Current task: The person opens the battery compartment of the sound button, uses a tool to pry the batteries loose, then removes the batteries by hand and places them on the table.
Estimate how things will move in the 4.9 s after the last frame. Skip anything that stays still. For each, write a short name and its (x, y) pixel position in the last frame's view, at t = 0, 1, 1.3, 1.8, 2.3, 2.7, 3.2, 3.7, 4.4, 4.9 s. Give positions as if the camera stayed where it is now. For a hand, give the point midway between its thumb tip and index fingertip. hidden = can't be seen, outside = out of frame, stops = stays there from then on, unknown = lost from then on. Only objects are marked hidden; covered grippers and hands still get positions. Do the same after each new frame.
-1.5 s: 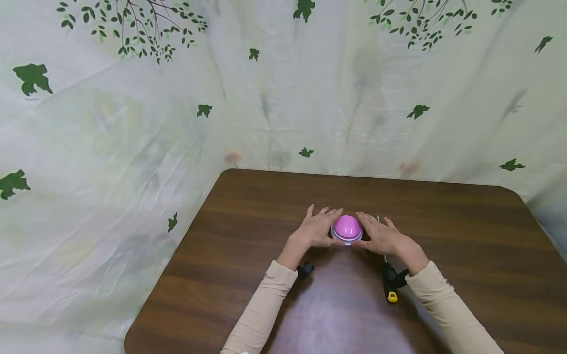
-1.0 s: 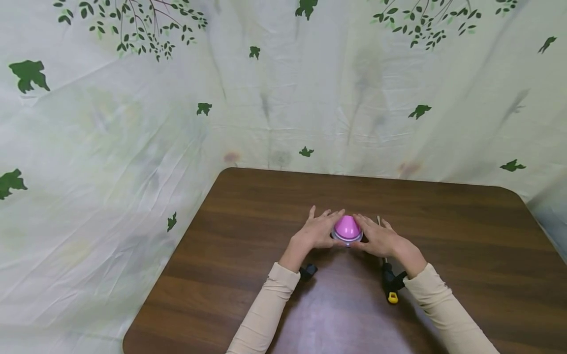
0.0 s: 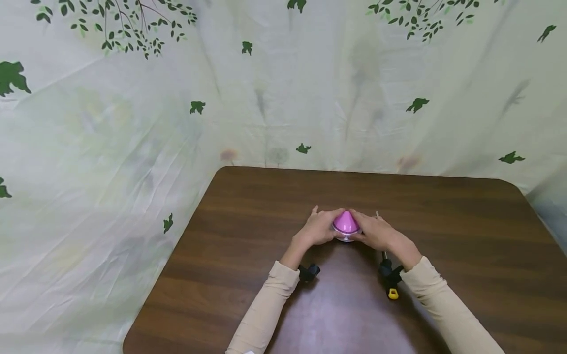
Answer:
pink and white sound button: (346, 225) (346, 220) (345, 223) (350, 219) (351, 225) (351, 219) (348, 223) (345, 227) (344, 232) (345, 237)
left hand: (336, 222) (331, 207) (330, 209) (337, 219) (336, 223) (338, 218) (338, 223) (340, 229) (342, 237) (342, 241)
right hand: (341, 223) (344, 207) (346, 211) (352, 211) (348, 225) (347, 223) (348, 225) (342, 232) (341, 240) (342, 247)

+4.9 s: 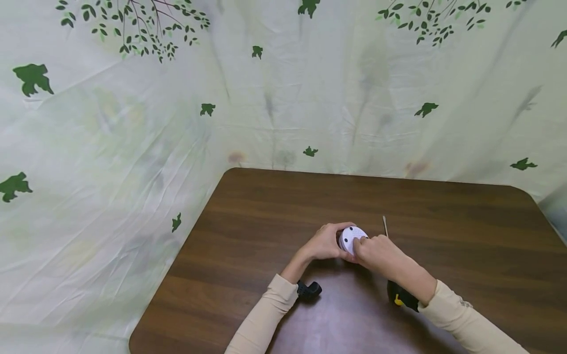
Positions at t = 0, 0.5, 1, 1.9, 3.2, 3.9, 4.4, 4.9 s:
small white battery cover: hidden (355, 245) (355, 234) (353, 238) (381, 224) stops
black and yellow screwdriver: (393, 287) (393, 287) (393, 287) (393, 287) (393, 287) (384, 267) (428, 230) (410, 227)
left hand: (349, 244) (349, 245) (348, 241) (345, 242) (338, 241) stops
right hand: (349, 250) (351, 251) (352, 236) (346, 240) (371, 217) (383, 277) (442, 236) (431, 221)

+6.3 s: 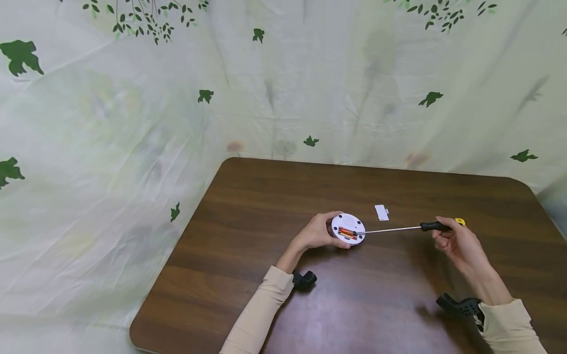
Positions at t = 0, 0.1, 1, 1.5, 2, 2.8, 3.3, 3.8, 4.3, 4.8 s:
black and yellow screwdriver: (425, 227) (425, 231) (428, 232) (415, 222) (423, 231) (420, 246) (426, 247) (442, 246) (459, 245) (441, 249)
right hand: (428, 222) (429, 227) (431, 226) (419, 215) (428, 227) (425, 243) (433, 246) unknown

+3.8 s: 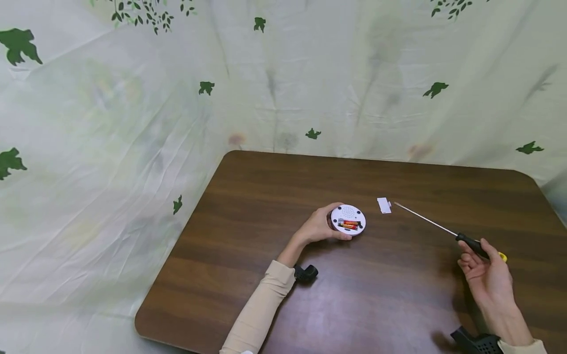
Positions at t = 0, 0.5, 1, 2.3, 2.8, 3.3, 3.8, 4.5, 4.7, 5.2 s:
black and yellow screwdriver: (446, 240) (462, 239) (444, 243) (431, 250) stops
orange and black battery: (352, 222) (351, 223) (352, 223) (351, 224) (350, 224) (362, 219) (444, 197) (494, 214) (491, 217) (478, 217)

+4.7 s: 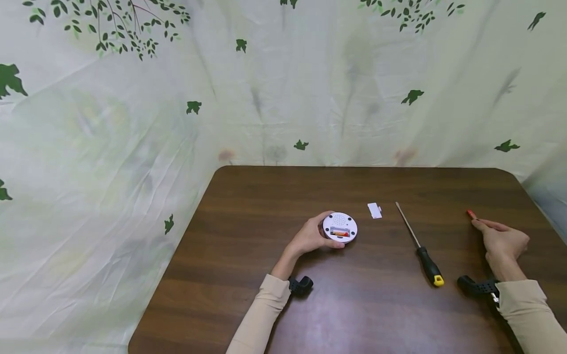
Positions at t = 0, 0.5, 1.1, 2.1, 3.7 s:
orange and black battery: (472, 215) (459, 216) stops
right hand: (465, 217) (459, 220) (373, 215) (336, 233) unknown

